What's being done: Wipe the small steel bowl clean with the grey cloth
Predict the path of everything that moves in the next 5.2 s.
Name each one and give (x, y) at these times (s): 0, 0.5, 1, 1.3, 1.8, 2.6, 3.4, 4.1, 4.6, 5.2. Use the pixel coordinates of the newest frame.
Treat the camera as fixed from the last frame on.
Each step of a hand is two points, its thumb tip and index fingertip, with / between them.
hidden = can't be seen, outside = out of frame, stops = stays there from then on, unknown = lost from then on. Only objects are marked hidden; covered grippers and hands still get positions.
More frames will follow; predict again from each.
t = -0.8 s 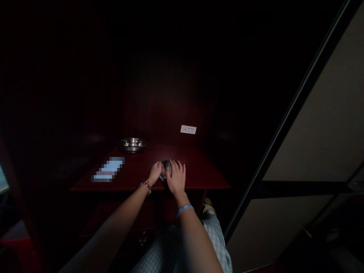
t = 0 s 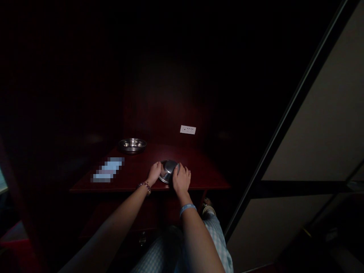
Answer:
grey cloth: (177, 169) (178, 169) (177, 169) (177, 169) (176, 168) (170, 168) (171, 165) (171, 167) (165, 167) (174, 167)
right hand: (177, 167)/(179, 163) (177, 167)/(179, 163) (176, 167)/(179, 163) (176, 167)/(179, 163) (176, 166)/(179, 163) (166, 170)/(172, 160) (171, 167)/(173, 161) (170, 170)/(173, 160) (163, 174)/(163, 162) (174, 167)/(177, 162)

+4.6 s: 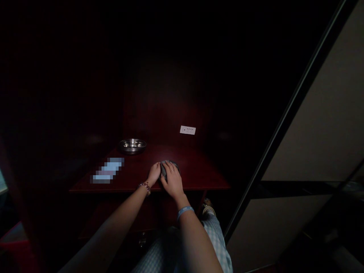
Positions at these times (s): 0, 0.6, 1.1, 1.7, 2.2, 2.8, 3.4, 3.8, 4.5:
small steel bowl: (168, 172) (167, 172) (169, 172) (168, 174) (166, 179) (169, 179) (171, 175) (170, 170) (168, 170)
grey cloth: (165, 168) (174, 167) (180, 170) (178, 165) (168, 170) (164, 171) (163, 174) (162, 177) (167, 179)
right hand: (163, 175)/(162, 163) (174, 167)/(176, 163) (179, 168)/(180, 171) (177, 165)/(177, 161) (169, 168)/(167, 165) (164, 170)/(162, 169) (160, 173)/(158, 171) (158, 178)/(158, 175) (163, 179)/(164, 177)

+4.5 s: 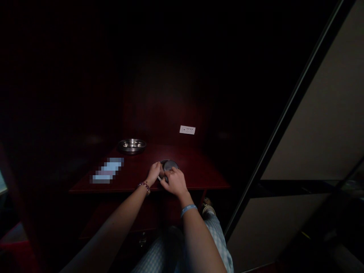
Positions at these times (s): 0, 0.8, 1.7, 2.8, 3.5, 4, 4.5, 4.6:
grey cloth: (167, 178) (186, 166) (179, 170) (176, 175) (165, 172) (178, 162) (162, 168) (161, 168)
right hand: (163, 178)/(164, 177) (185, 162)/(186, 159) (178, 168)/(180, 166) (176, 169)/(179, 168) (173, 162)/(170, 160) (182, 162)/(184, 155) (161, 175)/(157, 165) (162, 175)/(157, 165)

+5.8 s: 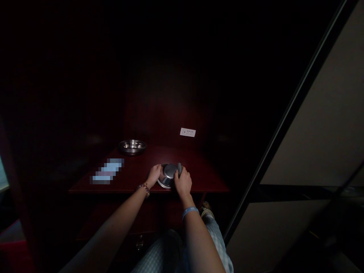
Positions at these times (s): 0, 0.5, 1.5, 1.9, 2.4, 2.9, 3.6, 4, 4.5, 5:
grey cloth: (179, 169) (179, 169) (167, 169) (166, 169) (164, 169) (168, 167) (178, 169) (168, 168) (177, 167) (166, 168)
right hand: (178, 170)/(181, 167) (178, 170)/(180, 166) (169, 174)/(166, 164) (169, 174)/(166, 164) (166, 174)/(164, 164) (168, 172)/(168, 163) (178, 171)/(180, 167) (169, 173)/(165, 166) (176, 171)/(178, 165) (169, 173)/(166, 163)

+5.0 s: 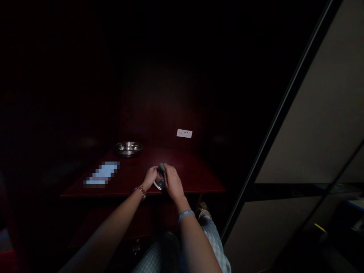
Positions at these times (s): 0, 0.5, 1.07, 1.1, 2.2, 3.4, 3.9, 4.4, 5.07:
grey cloth: (163, 169) (169, 167) (159, 167) (157, 169) (175, 166) (170, 166) (173, 167) (178, 167) (173, 161)
right hand: (166, 175)/(163, 164) (170, 171)/(169, 163) (164, 173)/(160, 164) (161, 175)/(156, 165) (176, 169)/(176, 164) (169, 165)/(166, 162) (172, 165)/(171, 161) (179, 169)/(175, 164) (175, 164)/(173, 156)

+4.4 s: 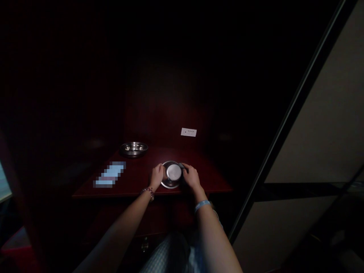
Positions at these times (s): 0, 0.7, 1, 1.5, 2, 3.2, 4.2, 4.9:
grey cloth: (183, 167) (178, 161) (169, 165) (177, 164) (182, 167) (182, 165) (178, 164) (172, 166)
right hand: (184, 169)/(181, 163) (180, 164)/(178, 156) (172, 169)/(167, 161) (178, 166)/(175, 160) (181, 173)/(181, 159) (179, 166)/(183, 160) (176, 164)/(177, 159) (171, 166)/(170, 161)

